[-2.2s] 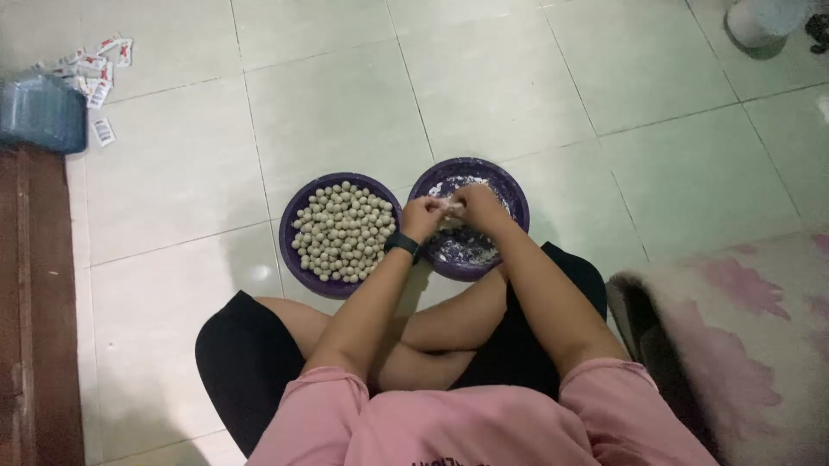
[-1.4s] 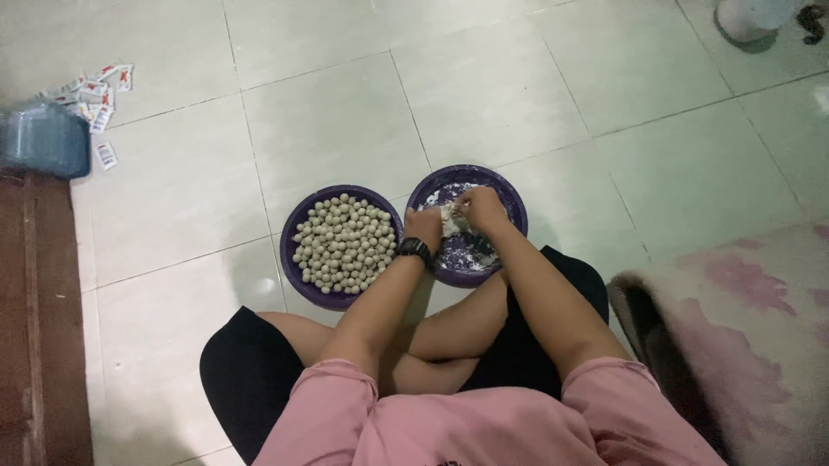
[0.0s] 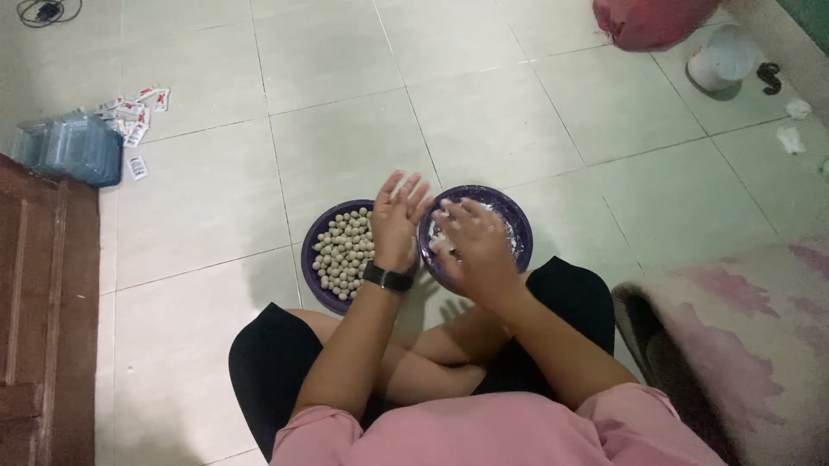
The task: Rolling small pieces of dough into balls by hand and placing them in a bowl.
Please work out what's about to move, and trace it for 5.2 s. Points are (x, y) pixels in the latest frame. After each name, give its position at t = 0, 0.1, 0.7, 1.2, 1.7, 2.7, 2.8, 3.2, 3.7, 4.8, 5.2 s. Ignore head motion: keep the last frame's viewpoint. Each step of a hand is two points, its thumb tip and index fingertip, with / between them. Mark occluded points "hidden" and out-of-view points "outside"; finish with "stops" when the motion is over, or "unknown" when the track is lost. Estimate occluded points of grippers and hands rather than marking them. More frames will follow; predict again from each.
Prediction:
small dough ball: hidden hidden hidden hidden hidden hidden (456, 250) (453, 249) (457, 248) (448, 259) (440, 254)
left hand: (398, 190)/(398, 174) (414, 188)/(409, 171) (433, 215)/(414, 190) (424, 223)/(422, 207) (428, 214)/(423, 189) (415, 241)/(395, 189) (427, 235)/(415, 193) (425, 243)/(408, 193) (421, 232)/(407, 178) (416, 252)/(411, 196) (403, 235)/(386, 185)
right hand: (436, 244)/(432, 214) (458, 215)/(455, 180) (459, 209)/(453, 171) (458, 234)/(430, 183) (464, 229)/(434, 180) (466, 244)/(444, 182) (476, 229)/(455, 169) (482, 229)/(462, 166) (469, 238)/(452, 179) (463, 248)/(444, 185) (455, 262)/(432, 196)

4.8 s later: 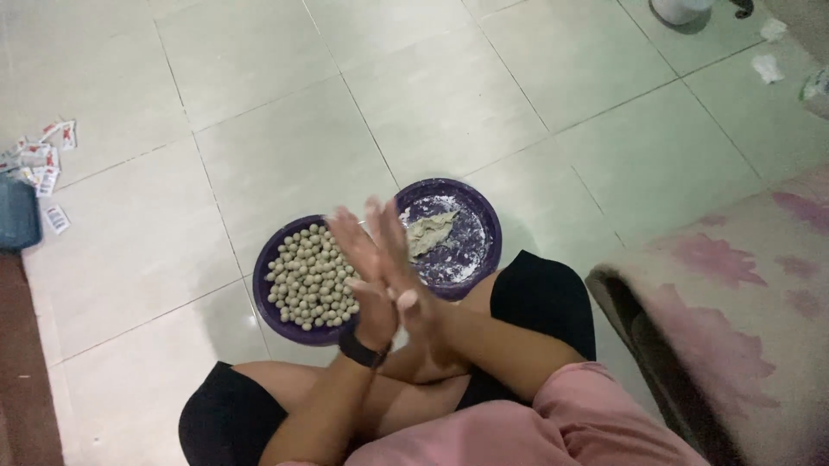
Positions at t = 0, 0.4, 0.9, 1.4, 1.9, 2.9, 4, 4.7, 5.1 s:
left hand: (354, 292)/(340, 225) (330, 282)/(307, 219) (369, 274)/(365, 240) (374, 275)/(374, 245) (379, 282)/(369, 240) (336, 299)/(323, 222) (353, 310)/(337, 230) (360, 292)/(333, 224) (371, 248)/(354, 211)
right hand: (401, 284)/(373, 207) (396, 299)/(359, 227) (405, 269)/(369, 207) (400, 281)/(376, 200) (409, 295)/(384, 200) (408, 298)/(375, 215) (422, 259)/(392, 183) (414, 252)/(390, 179) (414, 270)/(392, 191)

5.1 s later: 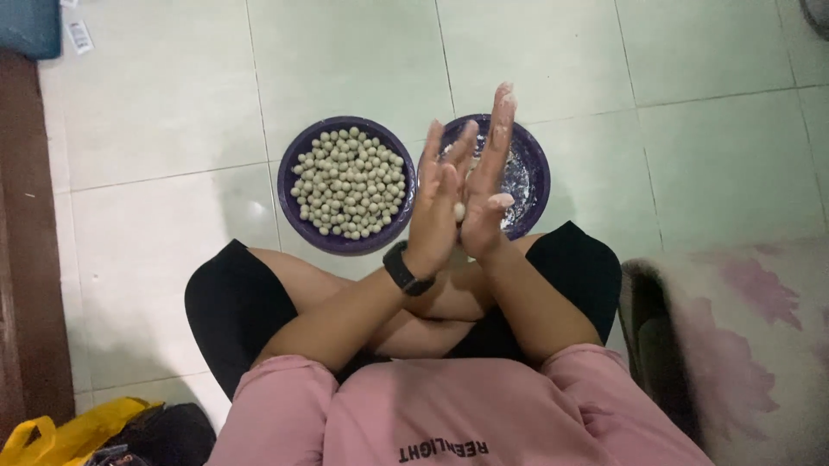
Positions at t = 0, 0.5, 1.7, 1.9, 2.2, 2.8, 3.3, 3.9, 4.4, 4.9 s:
small dough ball: (459, 212) hidden hidden (459, 210) (455, 210) (445, 211) (450, 215) (450, 215) (457, 207) (440, 210)
left hand: (451, 169)/(435, 123) (459, 171)/(431, 126) (459, 189)/(407, 133) (439, 194)/(405, 126) (401, 198)/(394, 124) (411, 204)/(395, 123) (413, 212)/(401, 119) (416, 220)/(404, 115) (408, 229)/(397, 125) (397, 207)/(383, 116)
right hand: (506, 205)/(511, 109) (503, 174)/(501, 99) (475, 170)/(466, 98) (471, 179)/(462, 108) (477, 190)/(468, 112) (468, 207)/(460, 118) (488, 224)/(476, 112) (489, 225)/(479, 114) (488, 222)/(479, 115) (476, 234)/(470, 134)

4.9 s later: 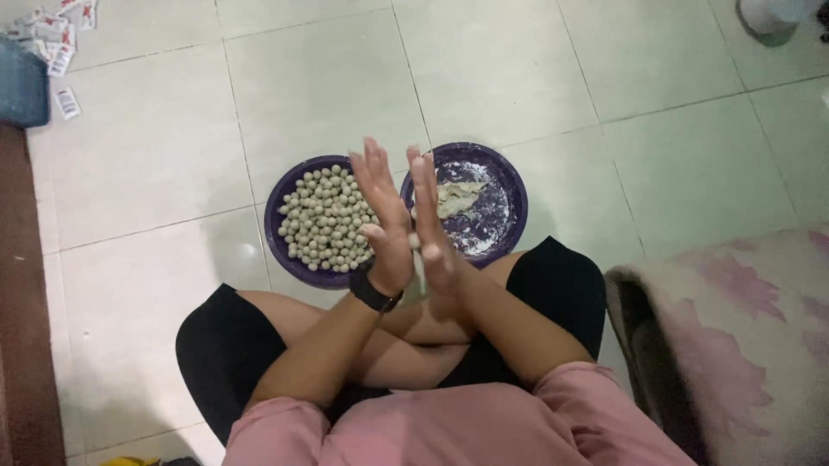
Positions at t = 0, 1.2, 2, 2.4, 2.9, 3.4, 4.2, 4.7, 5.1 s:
small dough ball: (414, 241) (424, 238) (363, 219) (349, 207) (330, 187) hidden hidden hidden hidden
left hand: (375, 240)/(359, 157) (397, 227)/(398, 154) (310, 193)/(314, 130) (292, 193)/(295, 126) (270, 162)/(285, 114) (257, 149)/(282, 143) (400, 189)/(402, 185) (485, 172)/(483, 173) (478, 171)/(478, 173)
right hand: (447, 262)/(432, 170) (471, 237)/(440, 167) (385, 210)/(361, 138) (376, 188)/(353, 123) (342, 149)/(327, 102) (316, 146)/(309, 118) (483, 141)/(481, 139) (512, 169)/(505, 159) (495, 178)/(499, 170)

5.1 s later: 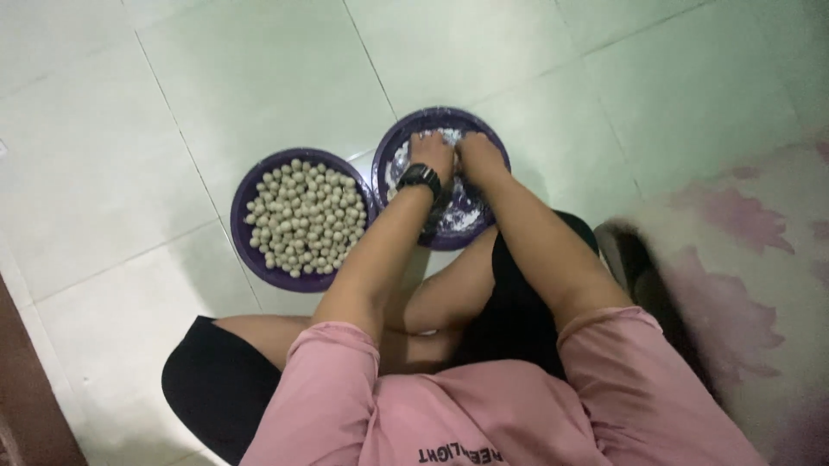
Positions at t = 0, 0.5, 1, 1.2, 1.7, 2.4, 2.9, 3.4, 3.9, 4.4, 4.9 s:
small dough piece: hidden (444, 168) (452, 159) (456, 155) (448, 155) (437, 154) (433, 159) (436, 159) (415, 172) (406, 196) (398, 209)
left hand: (441, 152)/(441, 154) (434, 167)/(436, 163) (421, 176)/(424, 152) (416, 159)/(412, 135) (439, 159)/(435, 161) (435, 155)/(434, 150) (428, 164)/(424, 162) (428, 168)/(428, 164) (404, 176)/(400, 170) (397, 193)/(388, 180) (396, 202)/(375, 171)
right hand: (459, 159)/(463, 149) (453, 173)/(453, 169) (443, 161)/(443, 149) (456, 160)/(457, 143) (449, 160)/(451, 155) (443, 155)/(449, 156) (441, 161)/(445, 163) (441, 161)/(443, 162) (415, 180)/(416, 166) (406, 205)/(407, 191) (412, 217)/(395, 205)

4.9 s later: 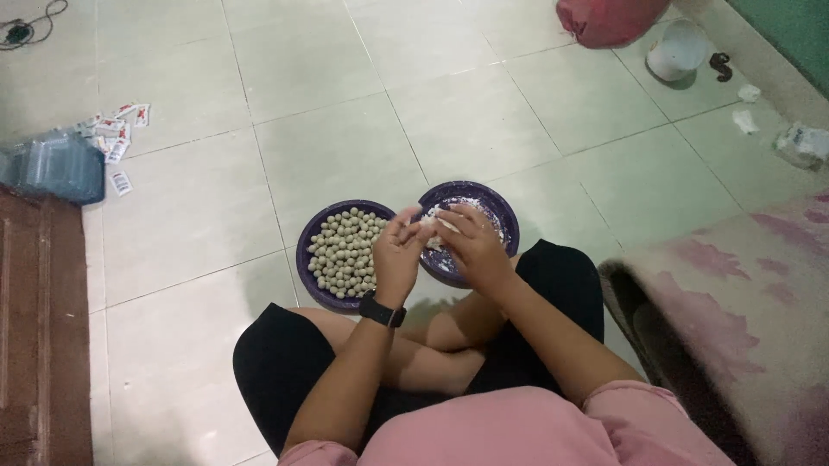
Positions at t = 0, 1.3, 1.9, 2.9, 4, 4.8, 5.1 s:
small dough piece: (431, 233) (439, 242) (429, 242) hidden (437, 258) (431, 258) (436, 251)
left hand: (430, 228)/(414, 208) (429, 240)/(407, 211) (421, 188)/(425, 174) (440, 229)/(406, 198) (412, 249)/(388, 198) (417, 248)/(390, 186) (427, 241)/(398, 184)
right hand: (443, 237)/(431, 226) (443, 241)/(434, 229) (428, 239)/(426, 222) (464, 209)/(452, 163) (464, 247)/(442, 195) (467, 260)/(433, 200) (471, 246)/(435, 188)

